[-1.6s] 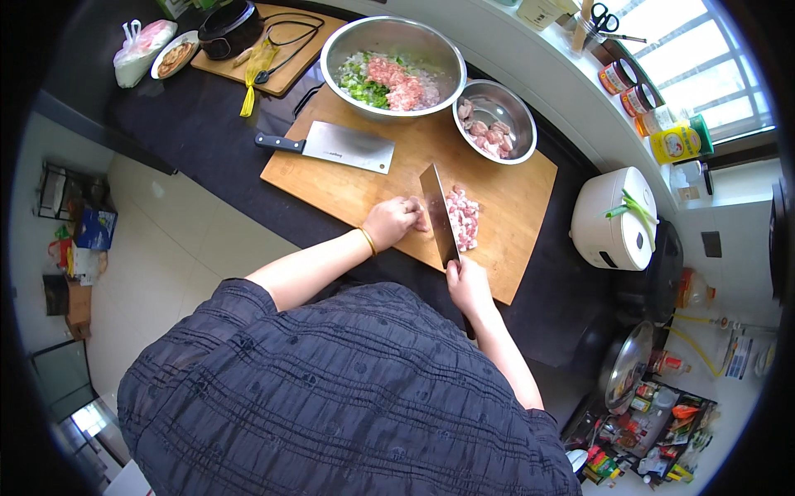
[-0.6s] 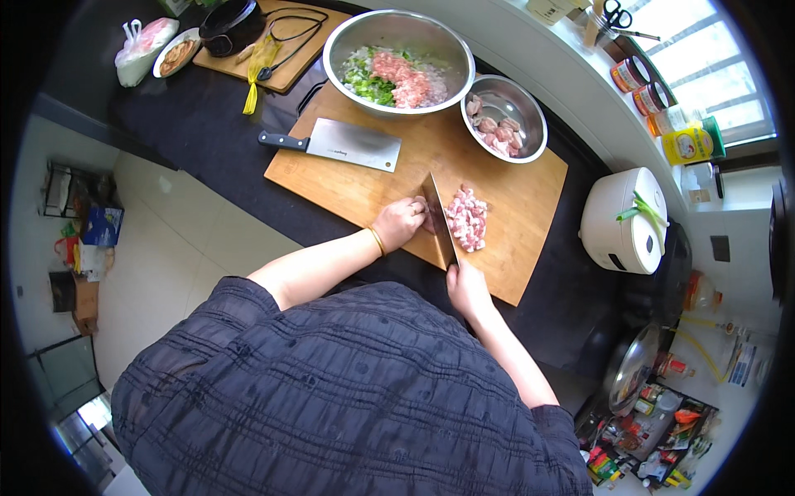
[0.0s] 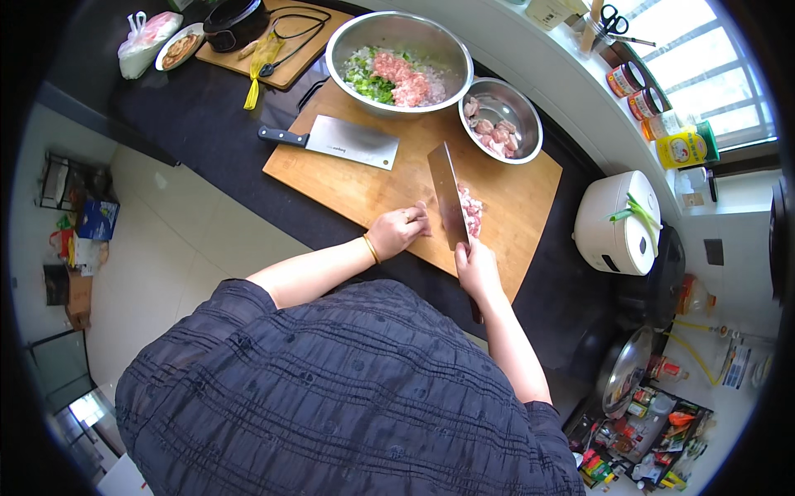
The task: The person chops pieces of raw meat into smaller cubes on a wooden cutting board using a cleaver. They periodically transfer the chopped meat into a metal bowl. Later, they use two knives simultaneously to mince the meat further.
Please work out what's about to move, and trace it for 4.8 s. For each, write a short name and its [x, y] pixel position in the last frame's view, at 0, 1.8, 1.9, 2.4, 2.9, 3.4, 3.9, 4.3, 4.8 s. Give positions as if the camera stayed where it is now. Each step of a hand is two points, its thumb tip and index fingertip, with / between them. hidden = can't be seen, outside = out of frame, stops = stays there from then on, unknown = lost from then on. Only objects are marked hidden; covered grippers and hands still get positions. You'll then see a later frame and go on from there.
cleaver with brown wooden handle: [448, 198] [441, 228] [436, 218] [449, 217] [446, 230] [439, 217] [437, 225] [444, 216] [459, 193]
right hand: [460, 243]/[463, 247] [450, 268]/[453, 267] [447, 259]/[450, 257] [460, 261]/[462, 265] [457, 276]/[460, 280] [446, 260]/[450, 267] [449, 265]/[451, 267] [456, 261]/[457, 264] [460, 237]/[461, 237]

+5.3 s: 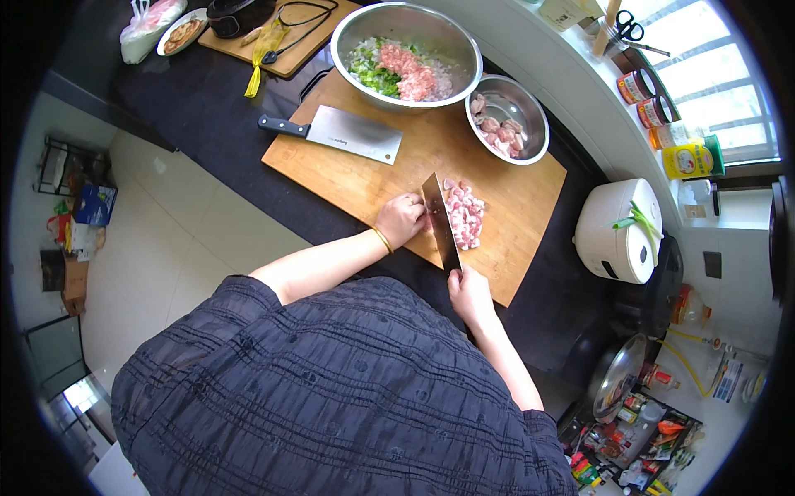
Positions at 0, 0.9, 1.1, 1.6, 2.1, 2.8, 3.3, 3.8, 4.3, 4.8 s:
cleaver with brown wooden handle: [441, 224] [426, 181] [437, 217] [441, 216] [438, 222] [420, 183] [439, 178] [433, 218] [453, 180] [516, 211]
left hand: [426, 219]/[422, 213] [426, 219]/[423, 214] [423, 216]/[420, 212] [419, 213]/[416, 209] [420, 216]/[417, 212] [418, 217]/[417, 214] [420, 219]/[418, 216] [417, 217]/[410, 216] [419, 214]/[419, 210] [445, 255]/[449, 247]
right hand: [453, 269]/[455, 274] [436, 229]/[440, 226] [447, 254]/[449, 255] [452, 263]/[455, 266] [450, 269]/[452, 273] [433, 233]/[436, 236] [442, 222]/[444, 224] [447, 266]/[450, 268] [452, 222]/[446, 230] [503, 255]/[497, 260]

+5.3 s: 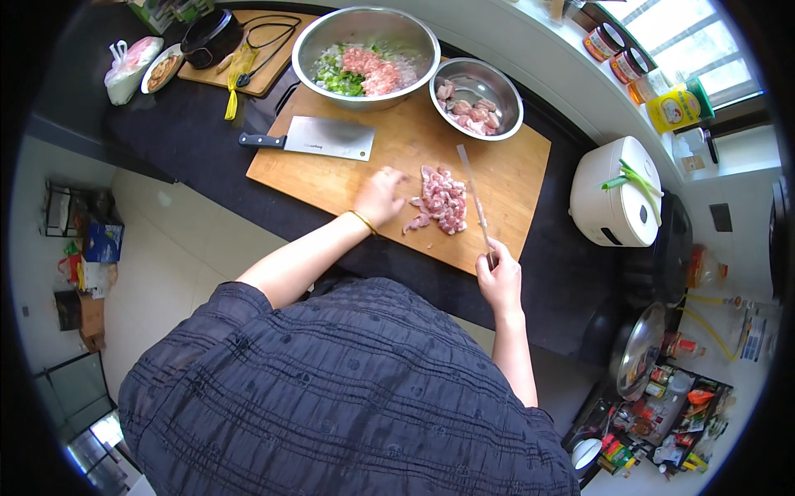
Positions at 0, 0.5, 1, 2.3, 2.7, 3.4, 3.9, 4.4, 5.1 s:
cleaver with brown wooden handle: [476, 202] [445, 238] [448, 250] [432, 217] [489, 213] [476, 190] stops
cleaver with black handle: [323, 139] [323, 139] [323, 139] [344, 138] [417, 168] [409, 182] [407, 189] [415, 182] [412, 182]
left hand: [405, 194]/[403, 182] [456, 208]/[456, 205] [458, 226]/[457, 220] [304, 165]/[290, 160] [386, 201]/[369, 200] [400, 225]/[386, 235] [404, 231]/[393, 246] [404, 227]/[391, 238] [403, 225]/[390, 236]
right hand: [482, 256]/[487, 247] [471, 271]/[476, 258] [480, 286]/[486, 277] [453, 266]/[461, 266] [481, 259]/[481, 268] [486, 229]/[490, 230] [475, 243]/[478, 239] [482, 238]/[491, 242] [489, 233]/[496, 237]

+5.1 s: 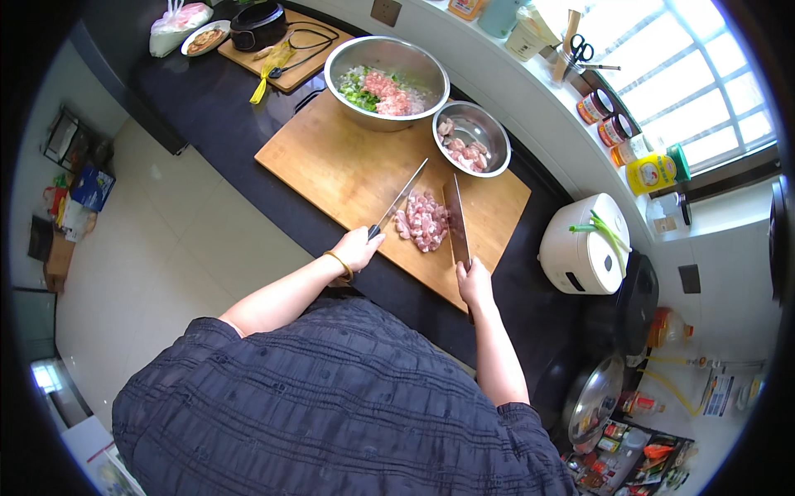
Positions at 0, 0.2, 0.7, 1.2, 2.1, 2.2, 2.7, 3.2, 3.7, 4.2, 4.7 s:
cleaver with brown wooden handle: [457, 221] [453, 223] [449, 218] [448, 218] [461, 211] [447, 224] [446, 206] [435, 210] [432, 212] [429, 200] [448, 212]
cleaver with black handle: [400, 197] [398, 197] [395, 202] [393, 205] [392, 205] [392, 205] [390, 207] [385, 205] stops
left hand: [383, 235]/[369, 243] [384, 237]/[370, 249] [377, 239]/[364, 249] [380, 244]/[365, 258] [378, 244]/[363, 257] [377, 244]/[363, 257] [377, 246]/[363, 259] [375, 246]/[362, 260] stops
right hand: [459, 260]/[466, 266] [459, 262]/[466, 266] [453, 259]/[459, 262] [453, 256]/[459, 260] [457, 260]/[462, 265] [451, 265]/[458, 270] [446, 256]/[454, 262] [442, 254]/[449, 261] [436, 257]/[443, 264] [431, 245]/[437, 247] [447, 256]/[454, 262]

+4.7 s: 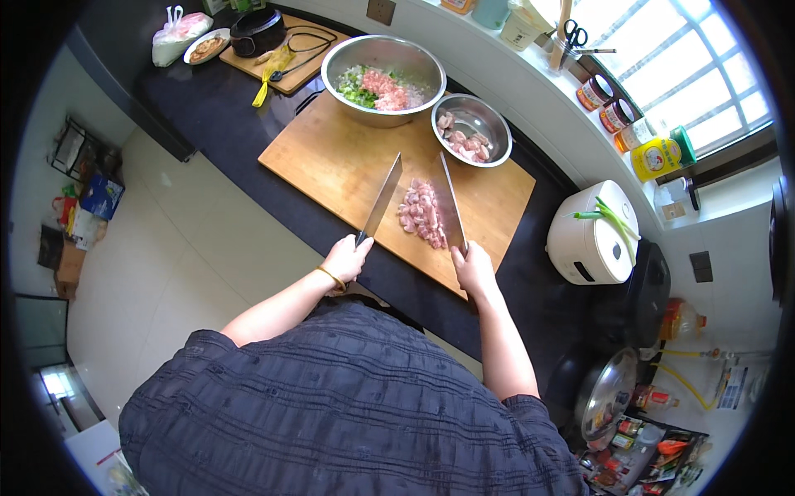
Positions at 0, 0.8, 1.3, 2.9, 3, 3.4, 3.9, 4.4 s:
cleaver with brown wooden handle: [450, 203] [464, 202] [467, 208] [458, 204] [459, 200] [448, 192] [432, 191] [432, 193]
cleaver with black handle: [383, 200] [381, 201] [380, 199] [380, 209] [382, 207] [383, 191] [384, 179] [390, 180]
left hand: [372, 240]/[361, 253] [371, 241]/[359, 253] [370, 239]/[359, 253] [383, 246]/[376, 262] [384, 246]/[377, 262] [381, 230]/[375, 246] [373, 215]/[362, 230] [370, 214]/[356, 224]
right hand: [450, 248]/[458, 255] [463, 246]/[469, 252] [478, 254]/[487, 260] [472, 241]/[479, 244] [474, 239]/[480, 243] [456, 234]/[460, 238] [438, 232]/[445, 238] [421, 234]/[429, 243]

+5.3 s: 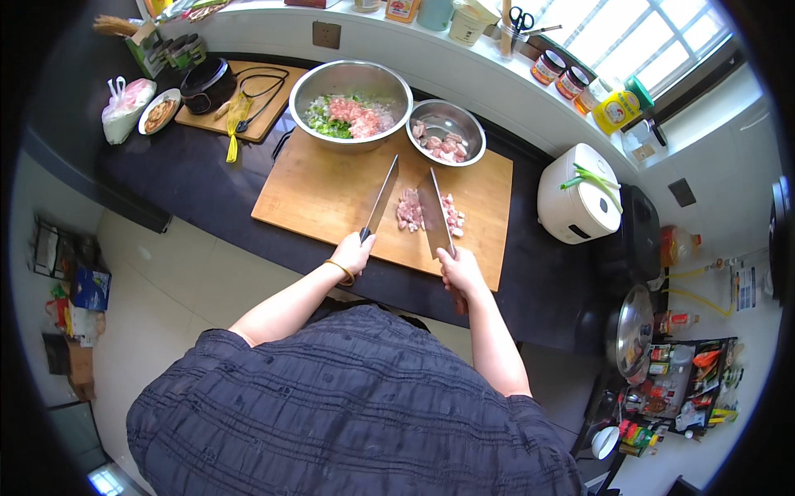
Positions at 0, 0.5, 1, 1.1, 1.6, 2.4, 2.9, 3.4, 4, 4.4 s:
cleaver with brown wooden handle: [435, 215] [474, 228] [454, 229] [452, 233] [453, 223] [459, 215] [449, 217] [443, 213] [445, 212] [447, 208]
right hand: [437, 251]/[441, 262] [473, 258]/[469, 265] [455, 276]/[458, 277] [453, 281]/[455, 280] [457, 266]/[466, 270] [466, 258]/[472, 264] [457, 261]/[465, 263] [449, 259]/[459, 261] [453, 257]/[459, 258] [457, 253]/[462, 259]

